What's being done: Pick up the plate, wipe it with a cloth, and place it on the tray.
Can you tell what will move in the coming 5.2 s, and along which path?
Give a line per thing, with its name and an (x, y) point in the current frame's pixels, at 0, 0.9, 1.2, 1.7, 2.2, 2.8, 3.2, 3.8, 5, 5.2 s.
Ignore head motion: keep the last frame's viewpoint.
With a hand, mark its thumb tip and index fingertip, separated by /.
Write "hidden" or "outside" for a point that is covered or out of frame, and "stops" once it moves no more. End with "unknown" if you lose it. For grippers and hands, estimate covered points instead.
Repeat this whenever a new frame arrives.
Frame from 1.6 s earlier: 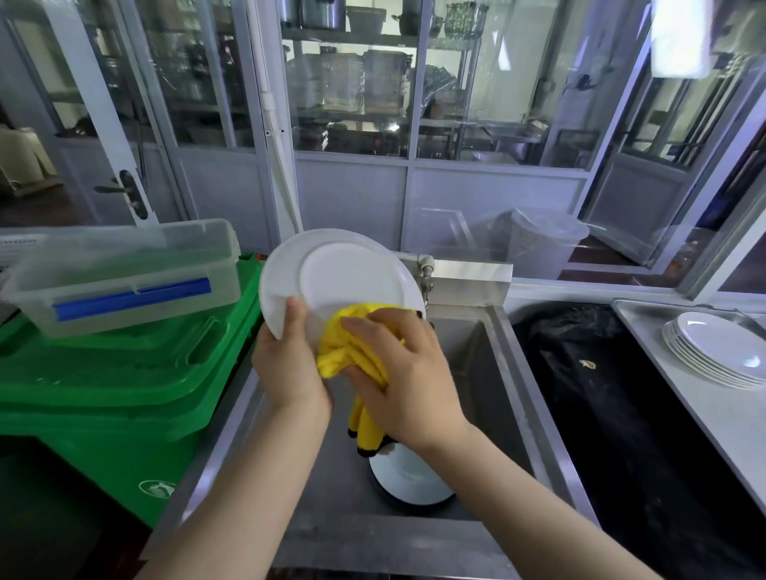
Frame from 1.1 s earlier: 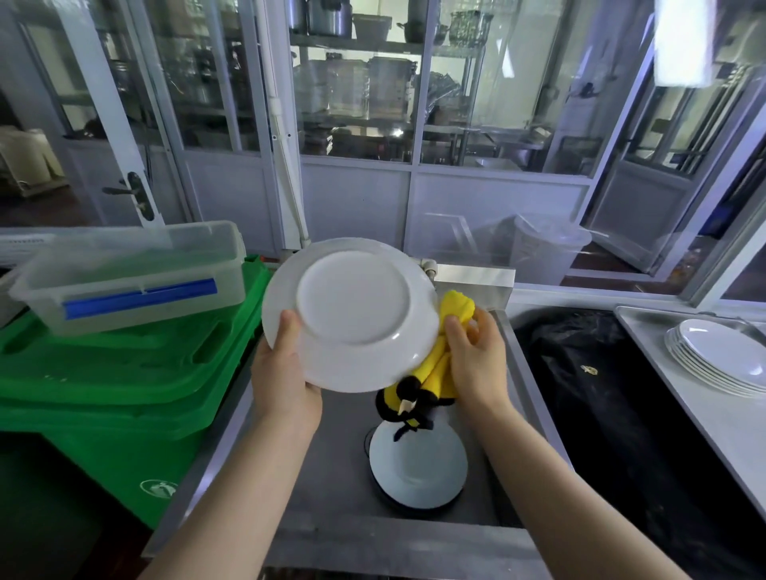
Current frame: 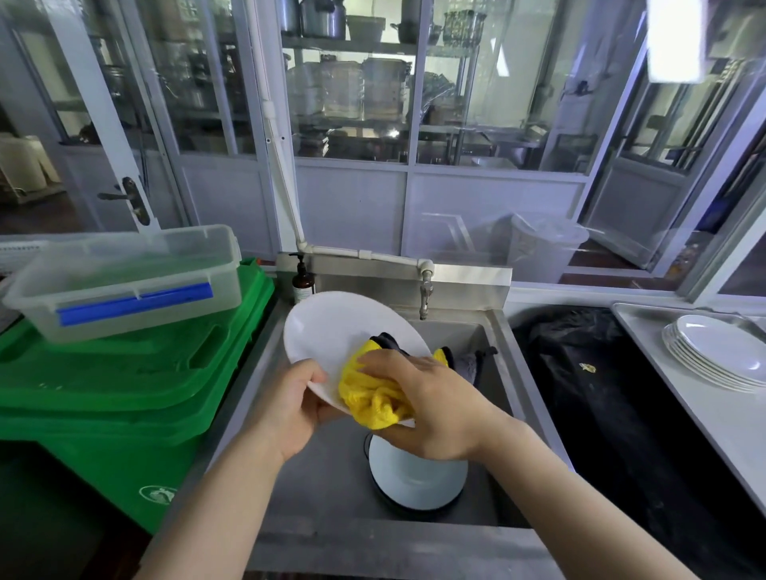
white flat plate: (353, 350) (411, 380) (394, 367) (373, 362) (411, 411) (452, 453) (463, 455) (557, 437) (757, 345) (747, 344)
yellow cloth with black trim: (381, 385) (399, 341) (362, 375) (398, 401) (511, 444) (567, 536) (595, 528) stops
left hand: (328, 375)/(348, 353) (372, 424)/(386, 401) (375, 418)/(379, 382) (334, 369)/(351, 356) (382, 412)/(383, 401) (428, 451)/(421, 438) (428, 443)/(436, 437) (486, 407)/(504, 406) (605, 332)/(613, 332) (599, 332)/(608, 332)
right hand: (377, 420)/(362, 363) (382, 328)/(388, 289) (371, 386)/(337, 350) (411, 412)/(374, 403) (520, 452)/(488, 421) (560, 530)/(553, 494) (521, 485)/(511, 465) (612, 496)/(612, 471) outside outside

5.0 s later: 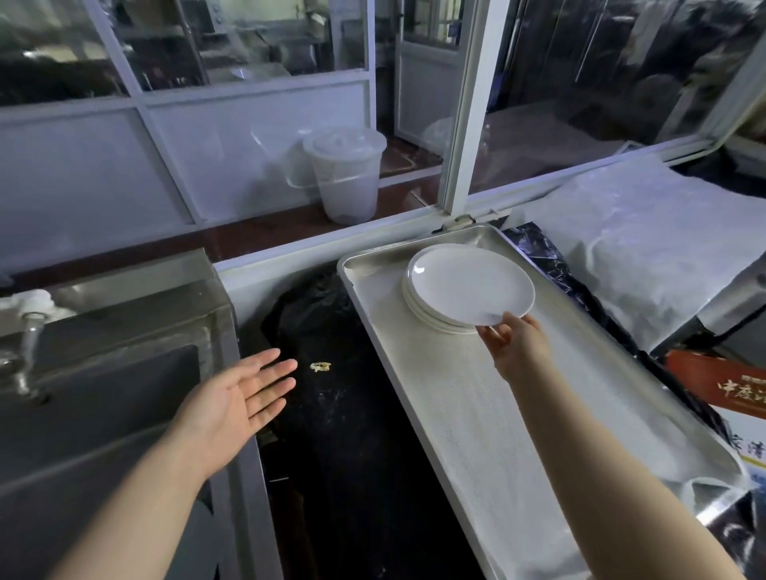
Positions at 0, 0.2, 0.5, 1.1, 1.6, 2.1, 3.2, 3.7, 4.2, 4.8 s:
pale blue wide-rimmed deep plate: (199, 544) (199, 544) (199, 544) (199, 544) (199, 544) (199, 544) (199, 544) (197, 554) (195, 554) (194, 560)
left hand: (259, 364)/(280, 352) (254, 364)/(276, 353) (244, 371)/(266, 358) (257, 375)/(277, 361) (214, 406)/(237, 390) outside outside outside outside outside
right hand: (498, 319)/(508, 311) (490, 310)/(501, 301) (487, 306)/(499, 301) (488, 305)/(503, 314) (426, 383)/(410, 380) outside/(214, 578) outside outside outside outside

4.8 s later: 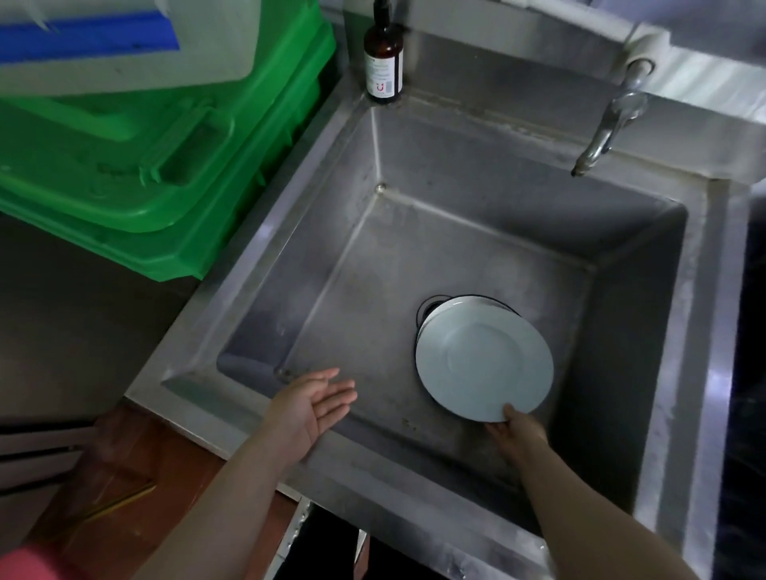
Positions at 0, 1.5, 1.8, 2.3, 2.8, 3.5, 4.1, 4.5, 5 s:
yellow cloth with black trim: outside outside outside outside outside outside outside (612, 542) (622, 364)
pale blue wide-rimmed deep plate: (485, 361) (501, 195) (491, 224) (532, 295) (592, 289) (578, 331) (526, 372) (512, 358) (548, 352)
left hand: (327, 380)/(342, 369) (351, 169)/(340, 160) (323, 190)/(316, 175) (338, 222)/(385, 197) (441, 285)/(407, 306) (601, 474)/(621, 402) (501, 476)/(564, 476) (479, 463)/(533, 463) (478, 505)/(516, 512)
right hand: (500, 405)/(510, 400) (628, 333)/(628, 343) (618, 355)/(628, 324) (658, 440)/(696, 391) (749, 477)/outside outside/(752, 444) (645, 571)/(667, 534) outside/(680, 545) (656, 400)/(745, 315)

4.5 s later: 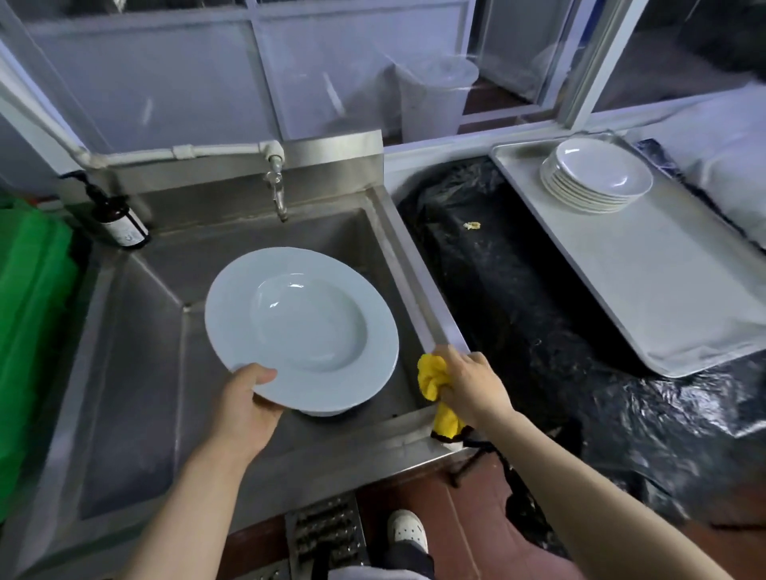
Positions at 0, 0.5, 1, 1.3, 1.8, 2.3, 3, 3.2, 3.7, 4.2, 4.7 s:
yellow cloth with black trim: (442, 392) (300, 273) (287, 359) (277, 276) (174, 317) (128, 278) (270, 220) (274, 262) (236, 313) (308, 301) (334, 259)
pale blue wide-rimmed deep plate: (302, 329) (271, 308) (208, 331) (233, 333) (203, 315) (190, 308) (145, 308) (101, 301) (78, 291) (96, 291) (162, 298)
left hand: (277, 371)/(280, 338) (244, 362)/(254, 346) (188, 394)/(201, 354) (198, 399)/(217, 354) (167, 398)/(167, 378) (161, 386)/(177, 338) (121, 387)/(120, 322) (90, 375)/(77, 309) (94, 367)/(79, 301) (71, 383)/(57, 304) outside/(51, 304)
right hand: (448, 388)/(437, 353) (278, 267)/(278, 221) (272, 354)/(218, 334) (261, 277)/(232, 267) (136, 309)/(92, 282) (93, 289)/(54, 241) (257, 197)/(206, 189) (255, 250)/(211, 239) (211, 310)/(172, 277) (240, 227)/(228, 262) (269, 244)/(259, 229)

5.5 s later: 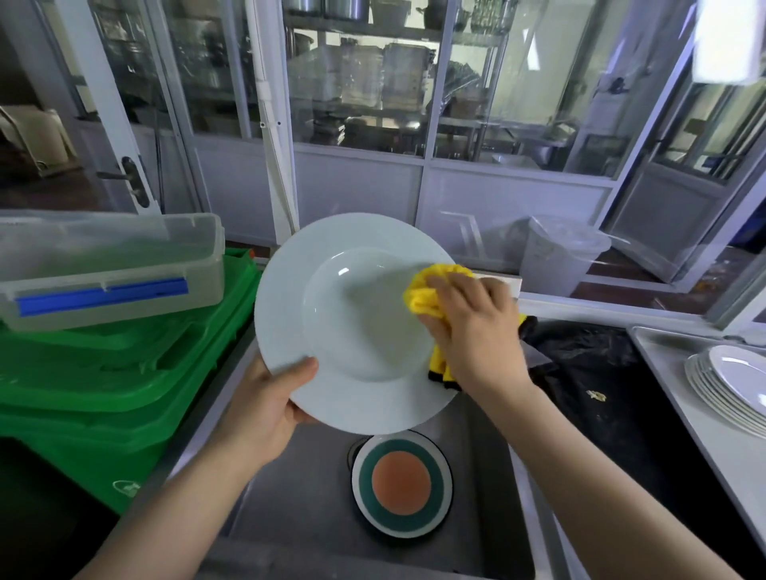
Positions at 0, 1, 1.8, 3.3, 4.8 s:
yellow cloth with black trim: (437, 311) (415, 349) (444, 413) (380, 369) (323, 317)
pale blue wide-rimmed deep plate: (363, 323) (407, 309) (419, 340) (313, 364) (357, 415)
left hand: (316, 366)/(317, 326) (366, 381)/(392, 310) (308, 317)/(355, 326) (277, 376)/(279, 350) (318, 410)/(338, 390)
right hand: (422, 310)/(436, 281) (426, 257)/(405, 295) (490, 344)/(476, 331) (374, 398)/(374, 347) (322, 323)/(311, 291)

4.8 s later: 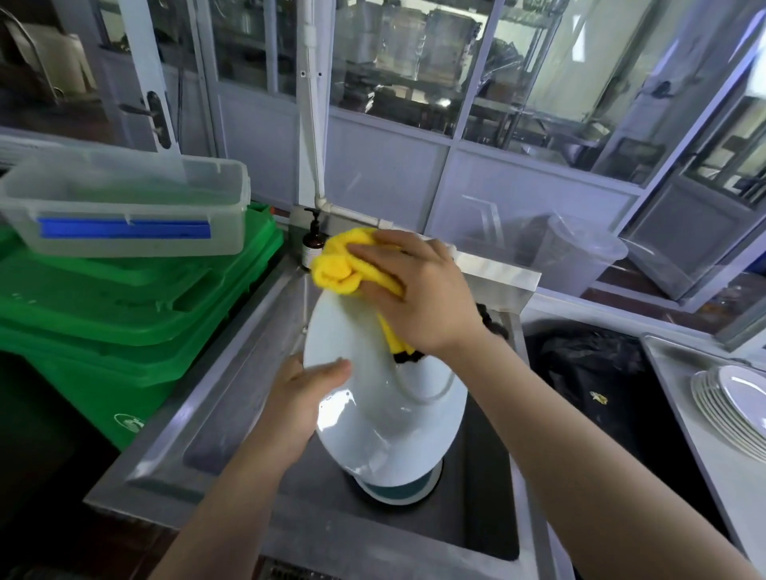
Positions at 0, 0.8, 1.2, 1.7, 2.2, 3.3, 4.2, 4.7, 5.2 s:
yellow cloth with black trim: (361, 275) (396, 310) (387, 303) (385, 343) (413, 364) (492, 318) (457, 348) (489, 387) (547, 512)
pale blue wide-rimmed deep plate: (385, 377) (334, 327) (338, 333) (302, 301) (305, 311) (371, 299) (379, 306) (419, 348) (449, 419)
left hand: (347, 366)/(367, 350) (295, 337)/(301, 309) (302, 342)/(308, 320) (266, 316)/(261, 284) (254, 321)/(257, 291) (348, 313)/(347, 286) (367, 309)/(369, 290) (408, 361)/(409, 334) (417, 418)/(439, 405)
right hand: (360, 281)/(351, 247) (416, 319)/(390, 293) (404, 300)/(381, 275) (394, 342)/(379, 316) (443, 321)/(417, 326) (491, 302)/(492, 310) (470, 369)/(444, 336) (505, 409)/(478, 382) (552, 518)/(535, 483)

